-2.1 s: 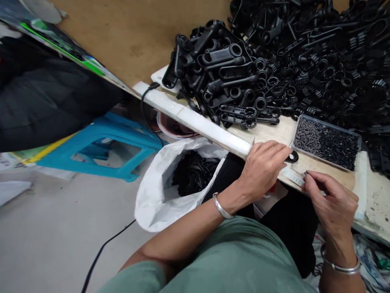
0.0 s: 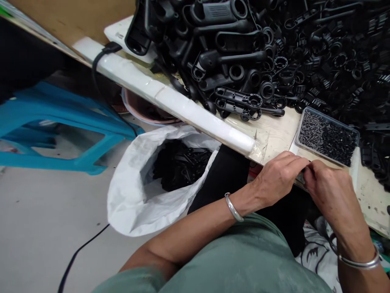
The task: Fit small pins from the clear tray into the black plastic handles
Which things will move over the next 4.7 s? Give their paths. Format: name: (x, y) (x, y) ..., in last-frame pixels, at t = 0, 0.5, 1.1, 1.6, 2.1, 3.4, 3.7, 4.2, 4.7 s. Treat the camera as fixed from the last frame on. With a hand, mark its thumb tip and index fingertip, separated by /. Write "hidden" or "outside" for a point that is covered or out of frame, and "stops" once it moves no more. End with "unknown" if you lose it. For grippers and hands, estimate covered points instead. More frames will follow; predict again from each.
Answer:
black plastic handle: (303, 168) (303, 168) (321, 180) (353, 191) hidden hidden hidden hidden hidden
black plastic handle: hidden hidden hidden hidden hidden (286, 124) (303, 154) (304, 158) (311, 167)
left hand: (299, 168)/(308, 169) (301, 169)/(307, 165) (316, 183)/(326, 180) (318, 187)/(326, 177) (265, 115)/(265, 119) (294, 119)/(300, 113) (306, 129)/(303, 126) (332, 185)/(353, 177) (298, 166)/(304, 169)
right hand: (308, 168)/(307, 175) (305, 170)/(303, 175) (317, 178)/(320, 166) (360, 186)/(357, 168) outside (347, 176)/(346, 165) (315, 170)/(307, 157) (317, 174)/(326, 156) (339, 177)/(335, 161)

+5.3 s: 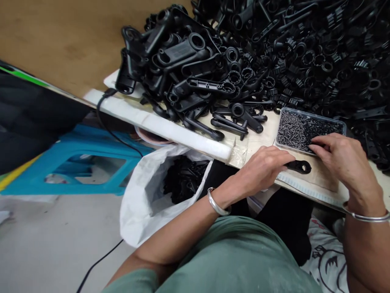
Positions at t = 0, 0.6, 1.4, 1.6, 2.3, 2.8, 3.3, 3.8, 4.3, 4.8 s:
small pin with spring: hidden hidden (324, 147) (326, 152) (325, 151) (321, 157) (322, 163) (316, 168) (323, 173) (315, 172)
left hand: (285, 166)/(295, 164) (286, 169)/(296, 166) (305, 136)/(298, 147) (300, 134)/(296, 145) (301, 133)/(308, 136) (322, 156)/(316, 147) (336, 169)/(323, 156) (320, 169)/(319, 162) (326, 170)/(316, 160) (323, 171)/(316, 159)
right hand: (311, 145)/(308, 142) (312, 143)/(309, 145) (323, 150)/(322, 146) (326, 151)/(325, 148) (324, 155)/(324, 150) (319, 162)/(324, 157) (317, 168)/(321, 166) (312, 173)/(315, 170) (321, 175)/(327, 172) (313, 173)/(318, 172)

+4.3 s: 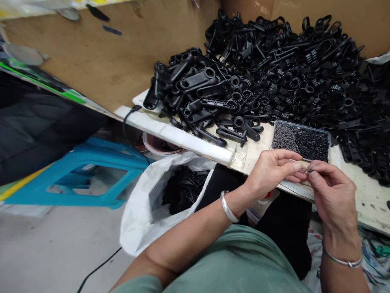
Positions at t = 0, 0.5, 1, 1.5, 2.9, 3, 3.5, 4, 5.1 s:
black plastic handle: hidden hidden hidden (290, 178) (291, 175) (291, 174) (291, 175) (294, 173) (301, 176)
small pin with spring: (308, 170) (302, 170) (302, 170) (306, 178) (296, 175) (297, 175) (300, 174) hidden hidden
left hand: (309, 166)/(302, 160) (307, 167)/(302, 159) (300, 169)/(305, 161) (277, 171)/(285, 169) (288, 177)/(290, 175) (289, 177)/(291, 174) (288, 176)/(291, 175) (283, 174)/(290, 175) (296, 184)/(299, 180)
right hand: (307, 173)/(312, 169) (301, 172)/(305, 170) (306, 174)/(303, 172) (308, 180)/(306, 181) (297, 178)/(296, 178) (297, 178)/(297, 177) (299, 176)/(299, 178) (304, 181)/(298, 187) (300, 177)/(306, 167)

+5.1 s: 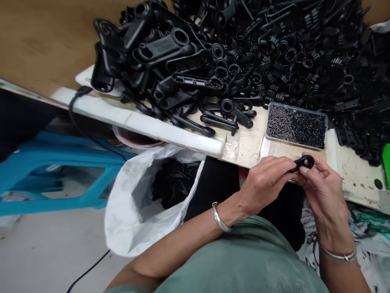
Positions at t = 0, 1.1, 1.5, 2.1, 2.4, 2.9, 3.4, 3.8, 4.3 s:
black plastic handle: (299, 164) (381, 145) hidden hidden hidden hidden hidden hidden hidden
black plastic handle: hidden hidden hidden (242, 112) (255, 111) (282, 153) (286, 159) stops
left hand: (295, 173)/(298, 169) (246, 123)/(249, 125) (246, 119)/(249, 125) (243, 118)/(244, 126) (253, 112)/(261, 108) (273, 152)/(273, 137) (273, 160)/(277, 150) (274, 161)/(278, 154) (273, 160)/(278, 154)
right hand: (299, 165)/(304, 154) (382, 137)/(387, 127) (377, 135)/(382, 126) (349, 154)/(350, 141) (330, 160)/(329, 149) (291, 163)/(290, 149) (303, 159)/(298, 151) stops

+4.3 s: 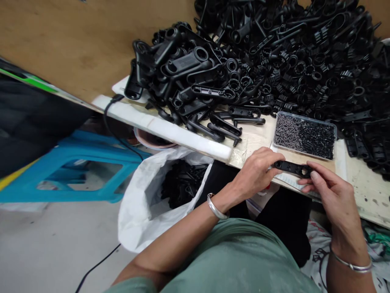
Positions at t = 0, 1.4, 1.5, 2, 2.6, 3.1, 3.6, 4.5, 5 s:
small pin with spring: hidden hidden hidden hidden hidden (329, 149) (321, 159) (336, 164) (332, 170)
left hand: (279, 168)/(284, 162) (282, 147)/(284, 149) (284, 145)/(284, 148) (300, 149)/(298, 157) (295, 149)/(296, 158) (303, 147)/(310, 151) (326, 164)/(314, 154) (316, 148)/(321, 149) (282, 135)/(283, 144)
right hand: (311, 171)/(306, 163) (306, 139)/(301, 142) (316, 140)/(311, 142) (322, 149)/(315, 150) (317, 154)/(313, 156) (328, 150)/(327, 148) (328, 166)/(327, 160) (335, 167)/(337, 161) (334, 174)/(335, 169)

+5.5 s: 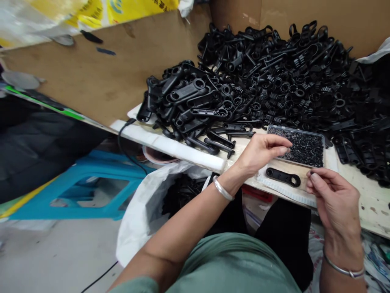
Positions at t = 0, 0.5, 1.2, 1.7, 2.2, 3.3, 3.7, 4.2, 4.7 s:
black plastic handle: (283, 177) (283, 177) (283, 177) (285, 179) (286, 181) (289, 185) stops
small pin with spring: (311, 171) (294, 177) (294, 179) (295, 181) (300, 182) (302, 187) (294, 186) (296, 185) hidden
left hand: (290, 151)/(292, 148) (298, 176)/(292, 170) (297, 182)/(294, 175) (293, 181)/(297, 183) (286, 181)/(292, 177) (284, 186)/(285, 182) (282, 186)/(285, 183) (283, 185)/(287, 183) (282, 186)/(287, 186)
right hand: (309, 175)/(312, 170) (295, 179)/(300, 176) (293, 182)/(299, 180) (294, 182)/(293, 179) (301, 183)/(301, 182) (302, 189)/(302, 189) (295, 190)/(294, 189) (293, 188)/(295, 190) (294, 188)/(296, 194)

